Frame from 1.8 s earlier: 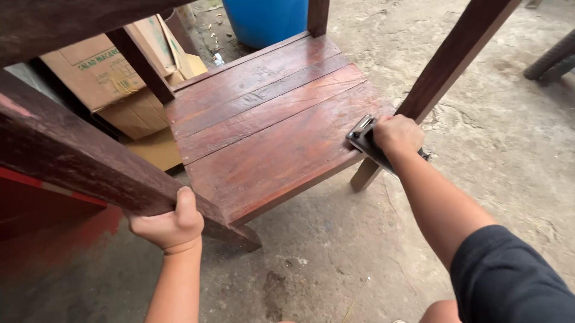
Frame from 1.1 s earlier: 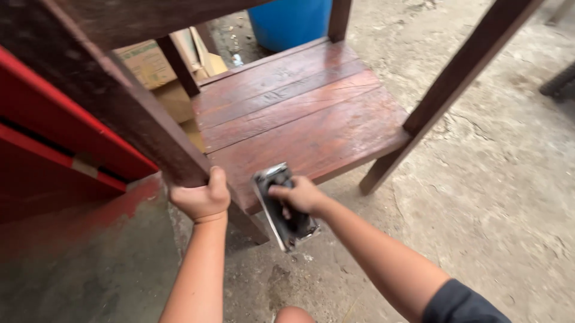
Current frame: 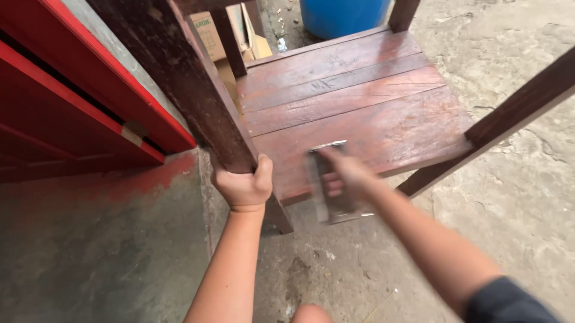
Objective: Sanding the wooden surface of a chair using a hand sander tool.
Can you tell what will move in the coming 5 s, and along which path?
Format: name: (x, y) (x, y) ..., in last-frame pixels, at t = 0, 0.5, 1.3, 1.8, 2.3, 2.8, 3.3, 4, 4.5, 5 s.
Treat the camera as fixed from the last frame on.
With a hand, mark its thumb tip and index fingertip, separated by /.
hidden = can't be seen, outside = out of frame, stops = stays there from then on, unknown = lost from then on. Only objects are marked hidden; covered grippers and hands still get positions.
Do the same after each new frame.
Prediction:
black and metal hand sander: (340, 182) (309, 183) (403, 160) (388, 165) (359, 175) (368, 171) (347, 180) (391, 164) (382, 172) (376, 169)
left hand: (259, 152)/(230, 132) (260, 153)/(228, 133) (256, 155)/(223, 134) (256, 156)/(230, 134) (257, 155)/(232, 132) (254, 157)/(220, 132) (258, 158)/(227, 134) (246, 155)/(219, 136) (247, 158)/(222, 138) (256, 158)/(230, 136)
right hand: (321, 146)/(325, 167) (289, 152)/(297, 174) (404, 128)/(397, 142) (379, 129)/(382, 149) (343, 143)/(350, 162) (354, 140)/(355, 160) (331, 146)/(337, 165) (392, 132)/(387, 151) (368, 137)/(369, 158) (370, 137)/(358, 142)

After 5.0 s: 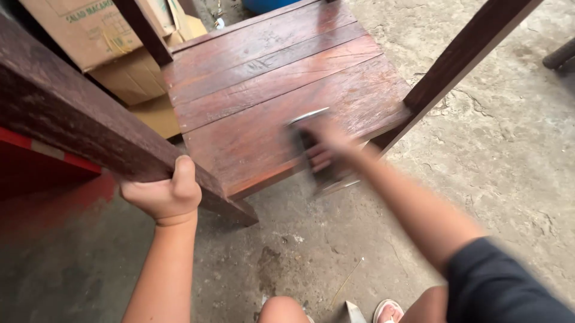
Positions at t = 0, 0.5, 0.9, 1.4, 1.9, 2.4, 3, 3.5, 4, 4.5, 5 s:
black and metal hand sander: (323, 151) (261, 185) (327, 158) (381, 138) (386, 129) (361, 155) (403, 132) (394, 131) (395, 131) (388, 142) (358, 156)
left hand: (178, 157)/(143, 135) (176, 158)/(141, 140) (180, 162)/(154, 147) (175, 157)/(133, 132) (179, 160)/(154, 146) (185, 154)/(151, 139) (189, 152)/(150, 126) (184, 150)/(145, 124) (189, 153)/(150, 129) stops
right hand: (312, 119)/(303, 125) (234, 161)/(248, 181) (310, 126)/(313, 144) (371, 106)/(357, 124) (368, 123)/(383, 120) (362, 143)/(368, 146) (396, 121)/(410, 122) (393, 119)/(401, 122) (394, 114)/(405, 117) (388, 140)/(398, 131) (362, 145)/(369, 142)

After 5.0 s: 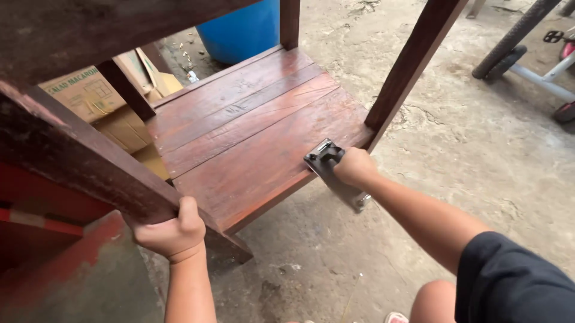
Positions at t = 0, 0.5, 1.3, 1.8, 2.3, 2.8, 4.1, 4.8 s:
black and metal hand sander: (339, 175) (346, 171) (294, 200) (352, 158) (267, 198) (238, 220) (238, 215) (262, 201)
left hand: (182, 198)/(144, 187) (182, 198)/(144, 183) (176, 195)/(133, 184) (174, 200)/(133, 187) (176, 201)/(132, 187) (175, 203)/(132, 191) (177, 200)/(133, 187) (180, 200)/(141, 184)
right hand: (340, 165)/(345, 161) (340, 161)/(350, 160) (277, 196)/(287, 192) (341, 146)/(353, 151) (239, 173)/(262, 188) (206, 202)/(231, 219) (215, 206)/(230, 209) (236, 177)/(258, 183)

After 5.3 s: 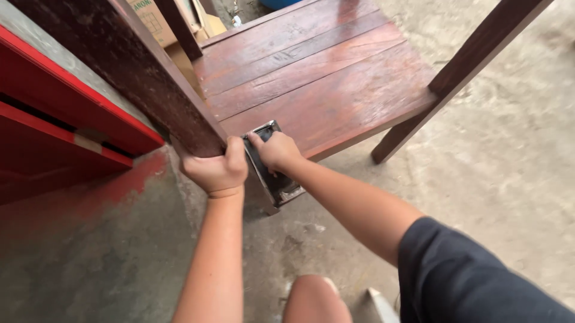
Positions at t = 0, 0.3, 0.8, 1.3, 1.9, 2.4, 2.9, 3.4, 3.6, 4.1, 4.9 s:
black and metal hand sander: (274, 165) (335, 140) (318, 153) (301, 166) (293, 171) (314, 165) (421, 124) (417, 128) (417, 127) (414, 129) (380, 139)
left hand: (226, 140)/(190, 119) (219, 142)/(180, 120) (220, 140)/(183, 122) (223, 140)/(184, 122) (228, 143)/(191, 122) (217, 147)/(183, 131) (215, 149)/(166, 127) (217, 148)/(177, 129) (219, 148)/(176, 125) (215, 148)/(171, 120) (218, 146)/(173, 120)
right hand: (251, 135)/(267, 163) (313, 109)/(325, 136) (298, 123)/(314, 142) (279, 140)/(299, 151) (276, 140)/(293, 151) (293, 141)/(307, 164) (412, 89)/(418, 115) (409, 91)/(414, 116) (408, 93)/(413, 116) (407, 93)/(413, 116) (363, 109)/(371, 128)

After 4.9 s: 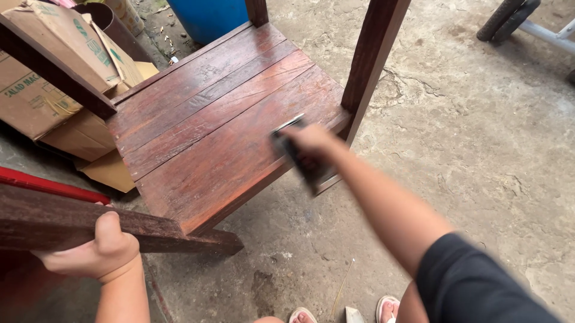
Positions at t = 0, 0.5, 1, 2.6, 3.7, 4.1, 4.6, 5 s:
black and metal hand sander: (307, 155) (334, 130) (333, 132) (294, 154) (314, 117) (314, 109) (306, 117) (302, 124)
left hand: (101, 216)/(40, 202) (98, 213)/(58, 199) (95, 213)/(54, 201) (240, 213)/(238, 205) (307, 85)/(298, 106) (308, 72)/(302, 95) (293, 83)/(289, 105) (296, 86)/(290, 109)
right hand: (282, 131)/(298, 146) (314, 105)/(328, 122) (310, 106)/(321, 125) (281, 149)/(284, 150) (400, 150)/(391, 153) (402, 156)/(394, 158) (413, 162)/(404, 164) (415, 160)/(406, 163)

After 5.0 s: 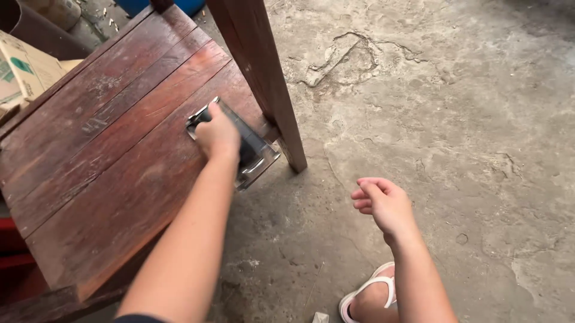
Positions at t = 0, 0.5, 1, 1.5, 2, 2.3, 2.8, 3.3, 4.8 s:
black and metal hand sander: (233, 143) (232, 143) (246, 131) (241, 132) (238, 134) (228, 149) (239, 147) (249, 143) (227, 123)
left hand: (213, 101)/(217, 125) (213, 102)/(217, 125) (226, 94)/(231, 116) (223, 93)/(225, 115) (217, 98)/(222, 118) (213, 106)/(216, 131) (224, 97)/(229, 119) (232, 101)/(236, 123) (210, 81)/(219, 101)
right hand: (365, 182)/(357, 182) (367, 185)/(358, 184) (369, 180)/(362, 179) (364, 184)/(357, 182) (366, 182)/(359, 180) (366, 183)/(359, 180) (351, 173)/(345, 171) (353, 180)/(348, 178) (358, 184)/(354, 180)

